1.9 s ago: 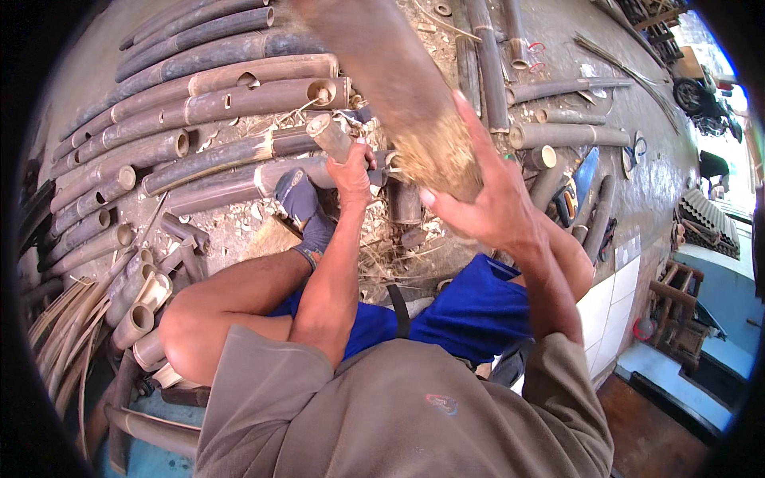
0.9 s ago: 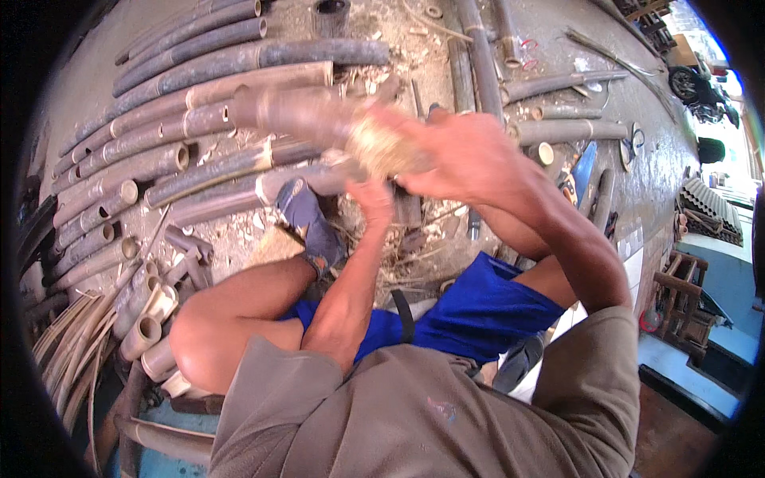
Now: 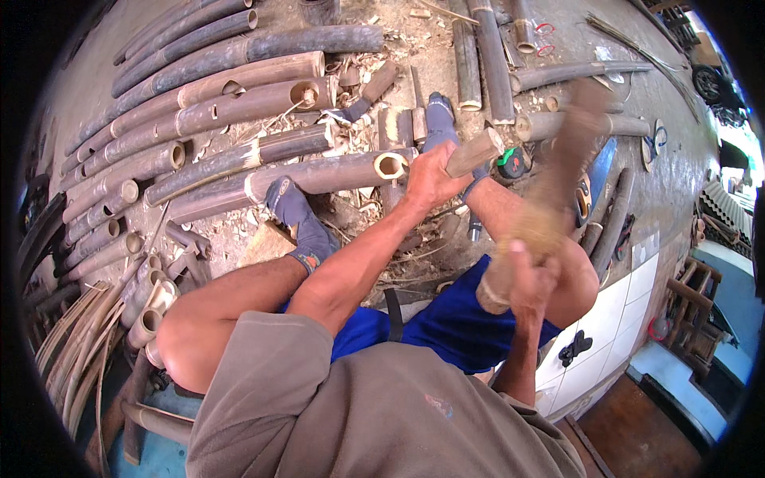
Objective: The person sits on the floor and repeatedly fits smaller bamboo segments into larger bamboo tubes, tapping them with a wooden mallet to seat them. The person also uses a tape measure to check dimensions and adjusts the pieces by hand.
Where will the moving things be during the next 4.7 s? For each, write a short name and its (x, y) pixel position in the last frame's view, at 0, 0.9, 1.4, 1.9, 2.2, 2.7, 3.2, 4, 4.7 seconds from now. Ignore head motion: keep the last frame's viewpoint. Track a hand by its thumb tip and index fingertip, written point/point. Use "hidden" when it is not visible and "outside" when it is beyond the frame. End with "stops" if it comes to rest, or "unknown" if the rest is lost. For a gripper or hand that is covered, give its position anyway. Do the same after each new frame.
thick bamboo mallet with frayed patch: (546, 203) (552, 210) (510, 211) (355, 113) (279, 146) (548, 131) (492, 170) (544, 217) (533, 221)
chisel with pale wooden handle: (457, 165) (458, 174) (404, 140) (328, 169) (323, 178) (305, 85) outside (470, 182) (459, 174)
left hand: (468, 174)/(457, 159) (465, 180)/(453, 169) (423, 149)/(413, 137) (345, 154)/(348, 158) (336, 162)/(336, 158) (307, 65)/(315, 68) outside (479, 196)/(467, 175) (467, 186)/(456, 167)
right hand: (514, 247)/(549, 221) (532, 234)/(537, 218) (501, 241)/(521, 210) (402, 196)/(396, 95) (357, 189)/(291, 130) (519, 199)/(564, 152) (475, 218)/(496, 189) (502, 275)/(533, 239) (490, 265)/(526, 240)

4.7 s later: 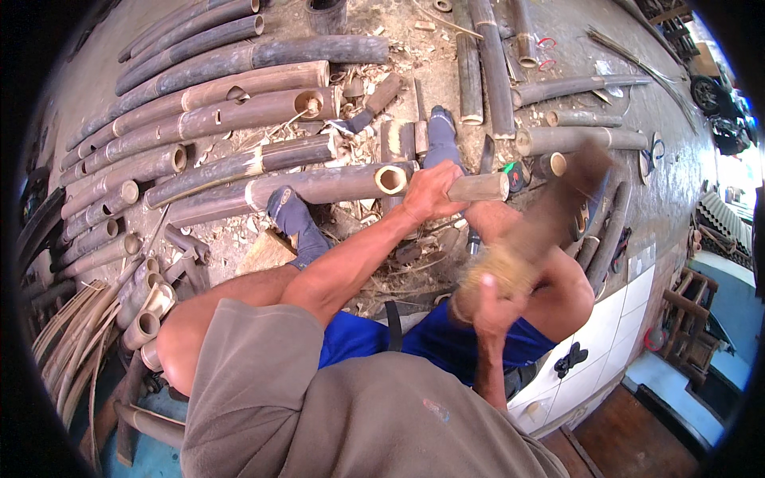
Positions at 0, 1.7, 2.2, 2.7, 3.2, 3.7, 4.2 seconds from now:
thick bamboo mallet with frayed patch: (532, 237) (467, 195) (329, 96) (316, 122) (292, 139) (299, 144) (552, 112)
chisel with pale wooden handle: (460, 189) (314, 142) (321, 154) (330, 165) (332, 172) (395, 173) (474, 178)
left hand: (467, 201)/(457, 182) (339, 128)/(335, 129) (336, 140)/(337, 145) (348, 150)/(342, 149) (353, 158)/(342, 149) (359, 163)/(347, 151) (484, 186)/(471, 164)
right hand: (489, 279)/(525, 255) (458, 234)/(482, 193) (385, 191)/(393, 54) (407, 191)/(374, 96) (368, 168)/(304, 115) (353, 174)/(298, 123) (520, 171)/(579, 111)

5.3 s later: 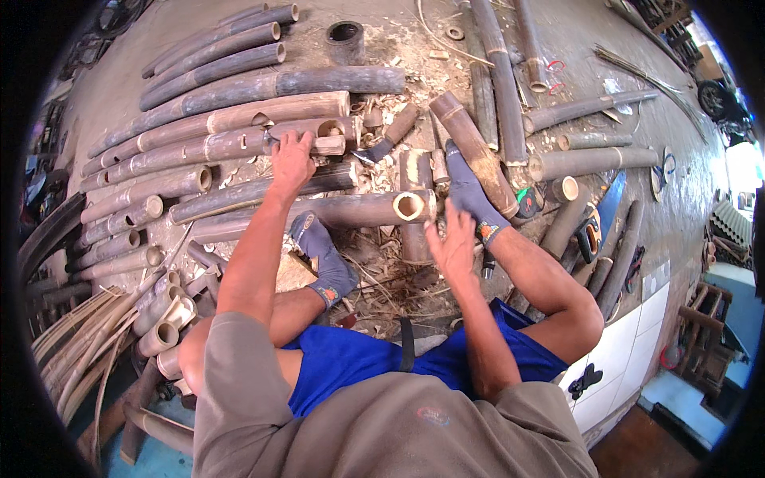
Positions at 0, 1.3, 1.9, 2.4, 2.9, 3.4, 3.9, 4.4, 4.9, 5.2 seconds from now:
chisel with pale wooden handle: (308, 145) (469, 259) (402, 265) (441, 244) (444, 229) (385, 233) (391, 249) (395, 252) (430, 261) (450, 212)
left hand: (304, 157)/(308, 137) (395, 230)/(391, 192) (412, 235)/(397, 199) (432, 225)/(401, 199) (416, 230)/(395, 197) (408, 223)/(389, 198) (404, 221)/(394, 193) (398, 220)/(394, 195) (424, 229)/(396, 200) (432, 217)/(399, 201)
right hand: (430, 225)/(452, 200) (459, 249)/(464, 236) (397, 251)/(404, 247) (430, 253)/(434, 248) (441, 242)/(446, 226) (389, 208)/(387, 217) (392, 215)/(392, 224) (391, 219)/(392, 228) (416, 248)/(425, 247) (444, 229)/(447, 221)

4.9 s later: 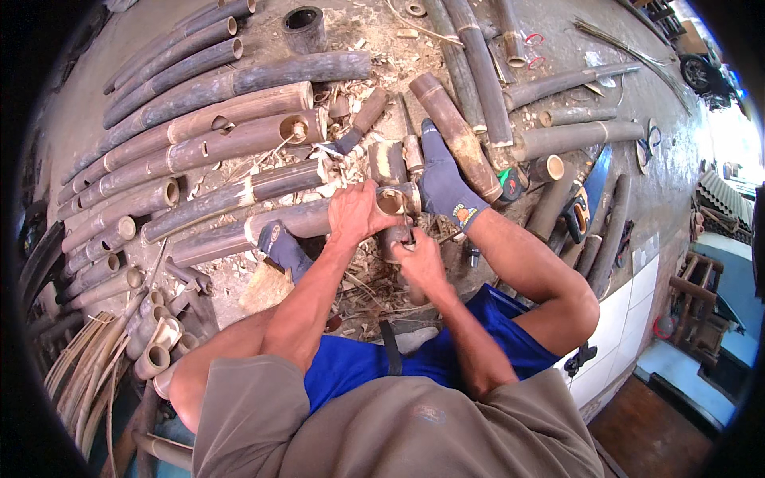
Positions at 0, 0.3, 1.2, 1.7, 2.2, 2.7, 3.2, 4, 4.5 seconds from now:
chisel with pale wooden handle: (411, 253) (428, 201) (352, 220) (435, 257) (403, 120) (370, 150) (443, 169) (353, 175) (326, 211)
left hand: (402, 221)/(369, 193) (409, 208)/(372, 193) (363, 207)/(356, 199) (392, 207)/(370, 173) (376, 93)/(407, 128) (345, 142)/(386, 154) (439, 149)/(435, 187) (356, 176)/(369, 173) (325, 214)/(347, 196)
right hand: (395, 242)/(404, 239) (422, 219)/(425, 210) (363, 185)/(355, 197) (417, 257)/(430, 212) (395, 76)/(409, 72) (334, 127)/(343, 134) (453, 128)/(444, 138) (323, 176)/(326, 165) (295, 204)/(301, 197)

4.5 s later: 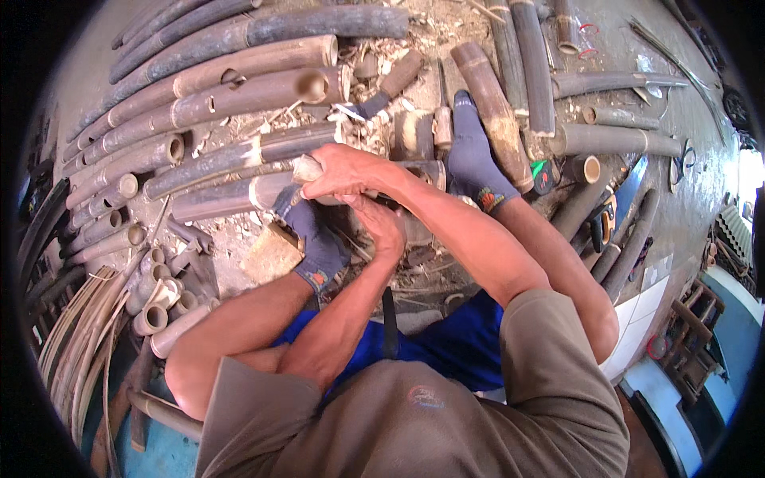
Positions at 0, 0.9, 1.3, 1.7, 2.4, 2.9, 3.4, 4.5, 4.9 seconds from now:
chisel with pale wooden handle: (341, 182) (456, 126) (334, 200) (401, 117) (476, 187) (359, 143) (432, 128) (370, 149) (356, 65)
left hand: (340, 186)/(366, 166) (454, 112)/(431, 155) (354, 187)/(360, 170) (387, 108)/(423, 138) (486, 173)/(439, 190) (358, 156)/(379, 159) (423, 113)/(435, 164) (372, 164)/(395, 161) (369, 71)/(368, 93)
right hand: (306, 171)/(314, 162) (470, 86)/(468, 95) (310, 188)/(312, 160) (365, 98)/(371, 102) (504, 148)/(495, 154) (326, 136)/(333, 132) (416, 81)/(423, 89) (331, 137)/(354, 109) (405, 92)/(394, 71)

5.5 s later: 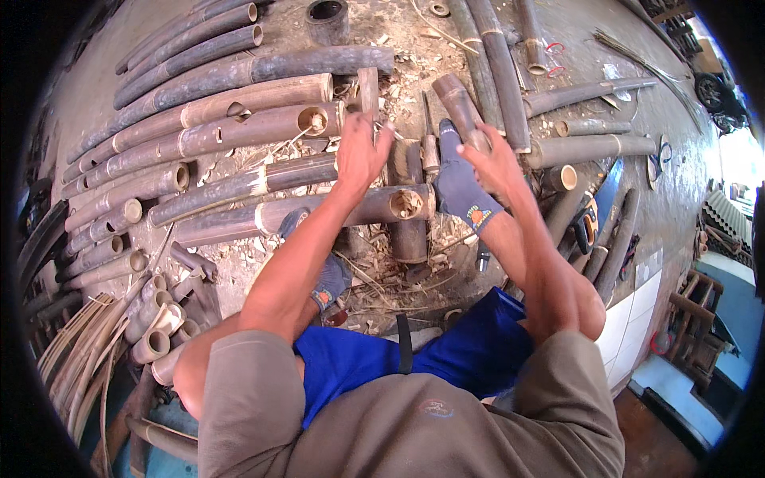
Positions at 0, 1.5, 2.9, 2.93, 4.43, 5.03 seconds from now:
carving knife with brown handle: hidden (453, 218) (447, 210) (444, 216) (372, 207) (452, 225)
left hand: (392, 133)/(371, 116) (427, 207)/(396, 188) (417, 210)/(390, 195) (415, 213)/(389, 194) (385, 201)/(381, 184) (418, 206)/(381, 192)
right hand: (466, 152)/(475, 137) (439, 228)/(441, 219) (433, 226)/(443, 222) (431, 230)/(440, 225) (387, 177)/(381, 182) (436, 228)/(443, 224)

